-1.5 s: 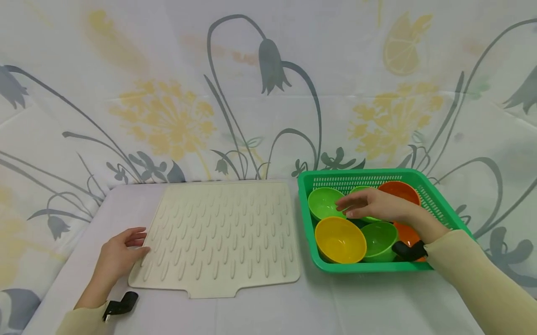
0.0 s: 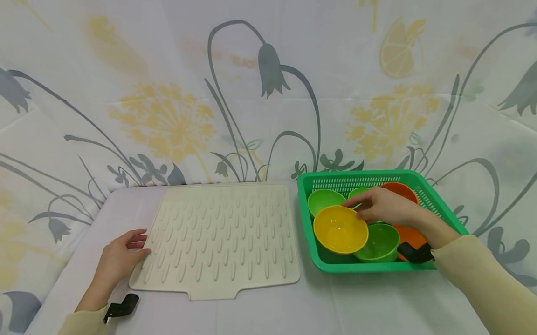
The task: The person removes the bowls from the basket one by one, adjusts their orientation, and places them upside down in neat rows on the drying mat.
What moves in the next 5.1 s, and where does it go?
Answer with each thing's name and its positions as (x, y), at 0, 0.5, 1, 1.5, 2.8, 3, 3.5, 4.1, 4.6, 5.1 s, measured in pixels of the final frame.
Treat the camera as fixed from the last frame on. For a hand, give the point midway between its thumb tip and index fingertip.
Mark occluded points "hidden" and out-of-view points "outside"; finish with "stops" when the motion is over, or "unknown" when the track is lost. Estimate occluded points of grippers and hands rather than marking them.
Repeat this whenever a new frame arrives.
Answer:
yellow bowl: (340, 230) (335, 225) (326, 219) (298, 228) (268, 234) (267, 233) (265, 231) (263, 224) (266, 226) (265, 229)
left hand: (153, 239) (157, 238) (200, 225) (249, 228) stops
right hand: (349, 212) (348, 208) (341, 204) (316, 212) (289, 223) (290, 224) (290, 223) (287, 219) (286, 221) (282, 225)

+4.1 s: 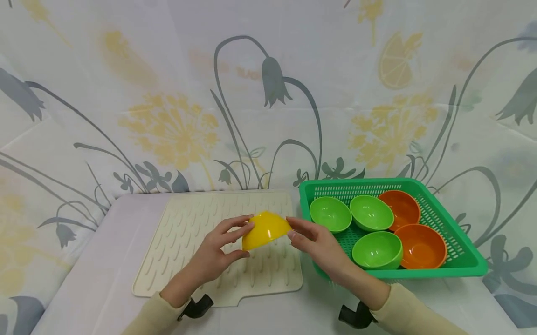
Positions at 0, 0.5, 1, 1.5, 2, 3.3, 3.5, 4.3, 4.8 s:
yellow bowl: (266, 230) (269, 231) (267, 234) (258, 236) (249, 241) (210, 215) (202, 211) (192, 206) (192, 206)
left hand: (255, 239) (253, 235) (254, 236) (251, 235) (245, 238) (209, 214) (202, 211) (189, 206) (189, 206)
right hand: (289, 225) (288, 227) (285, 231) (277, 233) (263, 237) (226, 215) (220, 214) (208, 210) (210, 214)

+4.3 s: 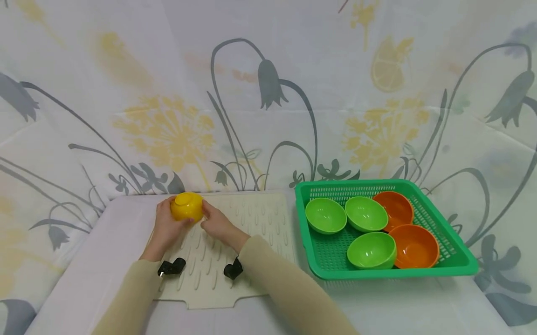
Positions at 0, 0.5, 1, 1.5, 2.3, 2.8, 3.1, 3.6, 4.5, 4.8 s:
green bowl: (326, 216) (326, 216) (326, 216) (326, 216) (326, 216) (326, 216) (327, 217) (329, 221) (333, 208) (336, 209)
right hand: (204, 211) (207, 215) (203, 202) (226, 178) (322, 185) (332, 196) (333, 200) (334, 201) (347, 195) (350, 195)

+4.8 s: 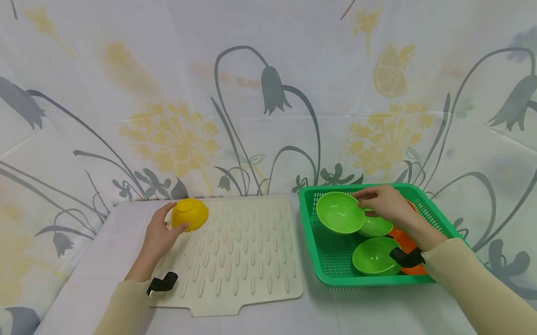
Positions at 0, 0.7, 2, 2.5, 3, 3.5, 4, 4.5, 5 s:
green bowl: (341, 213) (328, 227) (273, 245) (270, 251) (267, 247) (263, 243) (264, 241) (268, 246) (268, 247)
left hand: (185, 213) (239, 231) (264, 241) (260, 245) (254, 244) (249, 242) (257, 251) (263, 258) (257, 247)
right hand: (355, 199) (341, 210) (292, 227) (290, 235) (289, 238) (284, 236) (284, 231) (283, 235) (282, 238)

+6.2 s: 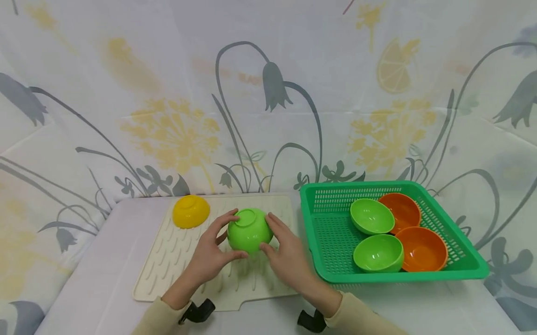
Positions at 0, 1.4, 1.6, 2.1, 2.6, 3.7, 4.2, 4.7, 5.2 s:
green bowl: (250, 231) (230, 208) stops
left hand: (247, 235) (232, 211) stops
right hand: (265, 229) (246, 212) (246, 214) (248, 216) (244, 216) (353, 207) (381, 223) (391, 239) (397, 235)

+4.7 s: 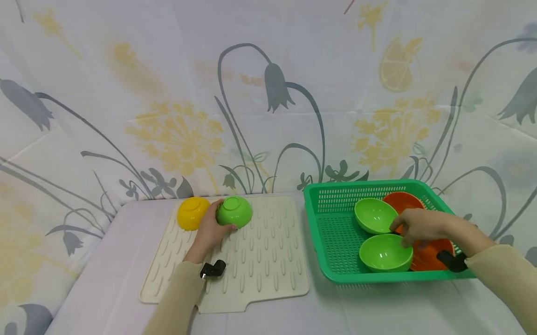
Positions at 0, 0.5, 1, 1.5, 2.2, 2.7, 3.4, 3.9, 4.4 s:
green bowl: (386, 253) (394, 249) (383, 242) (370, 234) (343, 242) (318, 244) (286, 240) (277, 238) (277, 241)
right hand: (397, 238) (403, 235) (392, 227) (382, 219) (358, 225) (333, 227) (305, 225) (298, 226) (298, 229)

